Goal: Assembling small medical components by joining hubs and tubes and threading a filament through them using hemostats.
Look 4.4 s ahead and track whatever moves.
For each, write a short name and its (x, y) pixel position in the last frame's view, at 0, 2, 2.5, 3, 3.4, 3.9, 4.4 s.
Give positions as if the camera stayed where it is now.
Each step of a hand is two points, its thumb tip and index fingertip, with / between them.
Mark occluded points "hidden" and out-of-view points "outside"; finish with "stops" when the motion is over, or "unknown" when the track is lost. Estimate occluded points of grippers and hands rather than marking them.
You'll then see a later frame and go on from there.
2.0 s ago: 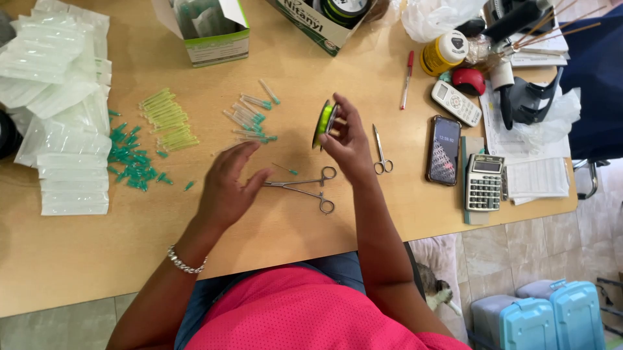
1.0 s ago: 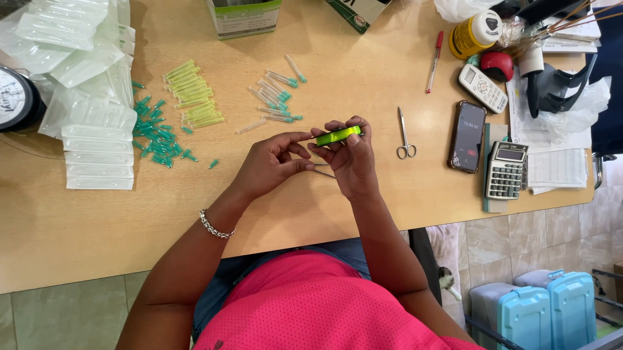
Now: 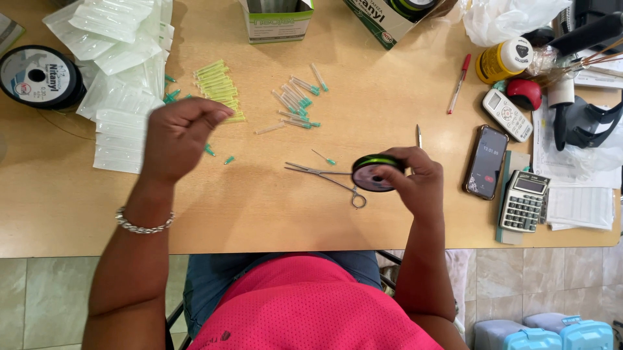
small black spool of green nylon line: (378, 172) (357, 188) (377, 137) (371, 123) stops
small steel scissors: (420, 138) (420, 138) (420, 144) (420, 149) (420, 152) (400, 144) (365, 115)
left hand: (227, 110)/(233, 111) (345, 186)/(338, 146) (348, 126)/(348, 124) (330, 115)/(330, 113) (331, 117)/(329, 115) (330, 117)/(329, 114) (327, 112)/(327, 111)
right hand: (375, 170)/(388, 154) (347, 172)/(345, 169) (368, 121)/(371, 119) (401, 119)/(402, 110) (420, 172)/(424, 164) (392, 150)/(394, 151) (358, 125)/(360, 129)

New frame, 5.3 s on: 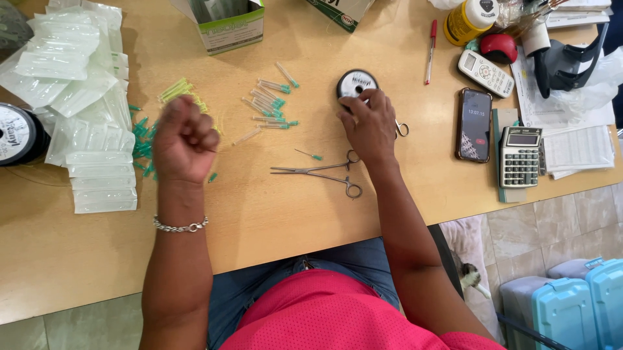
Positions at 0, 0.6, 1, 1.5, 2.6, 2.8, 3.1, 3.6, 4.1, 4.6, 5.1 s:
small black spool of green nylon line: (357, 88) (366, 75) stops
hypodermic needle with green hub: (311, 155) (314, 156) (317, 158) (279, 126) (259, 120) (260, 121) (261, 121) (260, 120) (262, 121) (263, 121) (267, 122)
left hand: (182, 104)/(190, 103) (286, 138)/(287, 143) (315, 154)/(316, 154) (282, 127)/(281, 122) (255, 116)/(249, 108) (257, 116)/(250, 109) (258, 117)/(251, 110) (257, 117)/(251, 109) (258, 117)/(252, 109) (260, 117)/(253, 109) (264, 119)/(257, 110)
right hand: (340, 113)/(340, 103) (288, 146)/(288, 137) (479, 94)/(483, 89) (315, 107)/(321, 98) (288, 132)/(291, 130) (289, 132)/(292, 131) stops

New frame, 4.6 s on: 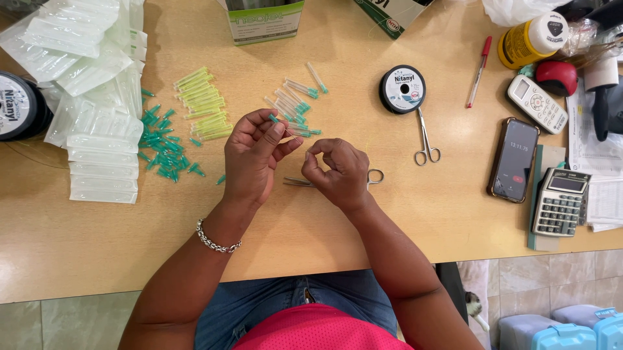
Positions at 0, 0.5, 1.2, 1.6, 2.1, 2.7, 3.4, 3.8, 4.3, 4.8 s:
hypodermic needle with green hub: (282, 125) (286, 128) (276, 122) (272, 119) (272, 119) (318, 165) (312, 160) stops
left hand: (281, 124)/(274, 114) (284, 128)/(278, 116) (275, 122)/(268, 111) (269, 119)/(263, 108) (269, 119)/(255, 99) (319, 167)/(309, 127) (312, 160)/(311, 146) stops
right hand: (309, 150)/(313, 152) (311, 148)/(315, 150) (310, 148)/(314, 149) (305, 151)/(312, 142) (303, 148)/(308, 144) (325, 141)/(323, 137) (320, 143)/(320, 133) (359, 117)/(353, 107) (321, 140)/(323, 131) (325, 138)/(326, 136)

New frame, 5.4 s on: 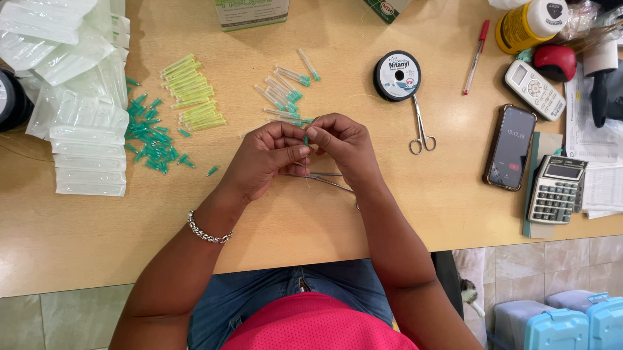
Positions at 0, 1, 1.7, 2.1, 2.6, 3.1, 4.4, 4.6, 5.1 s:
steel hemostat forceps: (330, 180) (330, 180) (326, 183) (331, 188) (329, 183) (275, 149) (284, 144) stops
hypodermic needle with green hub: (306, 148) (308, 150) (159, 77) (239, 102) (258, 96) (254, 91) (266, 92) stops
left hand: (307, 151)/(306, 136) (309, 152)/(307, 139) (167, 80)/(159, 78) (242, 102)/(231, 100) (246, 101)/(234, 101) (241, 98)/(228, 99) (250, 101)/(253, 99) stops
right hand: (310, 129)/(314, 128) (322, 117)/(325, 118) (350, 201)/(340, 183) (364, 217)/(362, 182) (315, 248)/(327, 200) (276, 212)/(274, 188) (279, 202)/(292, 190) (279, 201)/(293, 190) (277, 195)/(291, 190)

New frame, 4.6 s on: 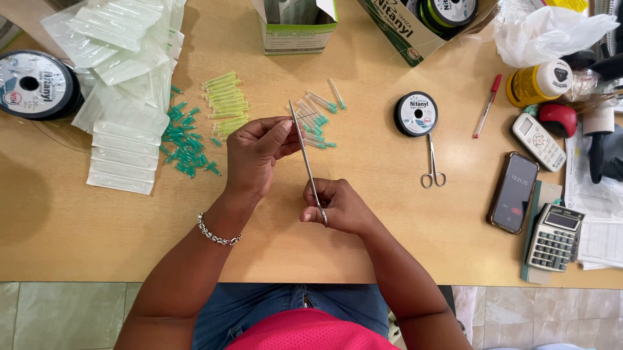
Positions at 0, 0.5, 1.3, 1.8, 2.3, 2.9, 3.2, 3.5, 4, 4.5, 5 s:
steel hemostat forceps: (308, 163) (306, 162) (309, 169) (329, 178) (315, 209) stops
hypodermic needle with green hub: (303, 117) (300, 117) (299, 121) (278, 95) (276, 95) (322, 139) (306, 135) (268, 113) outside hidden hidden
left hand: (289, 123)/(291, 120) (287, 122)/(291, 119) (290, 126)/(293, 125) (263, 106)/(269, 101) (258, 110)/(264, 104) (298, 140)/(307, 140) (296, 136)/(305, 137) (259, 118)/(268, 116) outside (238, 135)/(224, 106) (315, 160)/(308, 168)
right hand: (299, 218)/(312, 209) (297, 211)/(309, 208) (297, 219)/(310, 212) (313, 243)/(327, 182) (345, 250)/(346, 198) (321, 147)/(328, 138) (314, 139)/(317, 132) (470, 105)/(482, 106) unknown

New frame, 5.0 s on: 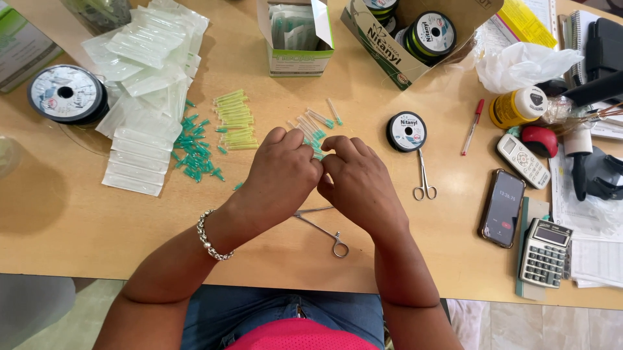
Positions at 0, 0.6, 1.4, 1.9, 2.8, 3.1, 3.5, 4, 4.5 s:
left hand: (310, 164)/(304, 171) (317, 142)/(319, 140) (320, 153)/(323, 149) stops
right hand: (325, 172)/(333, 176) (343, 137)/(343, 135) (334, 129)/(329, 133) (331, 132)/(332, 138) (330, 133)/(331, 138) (326, 135)/(329, 140) stops

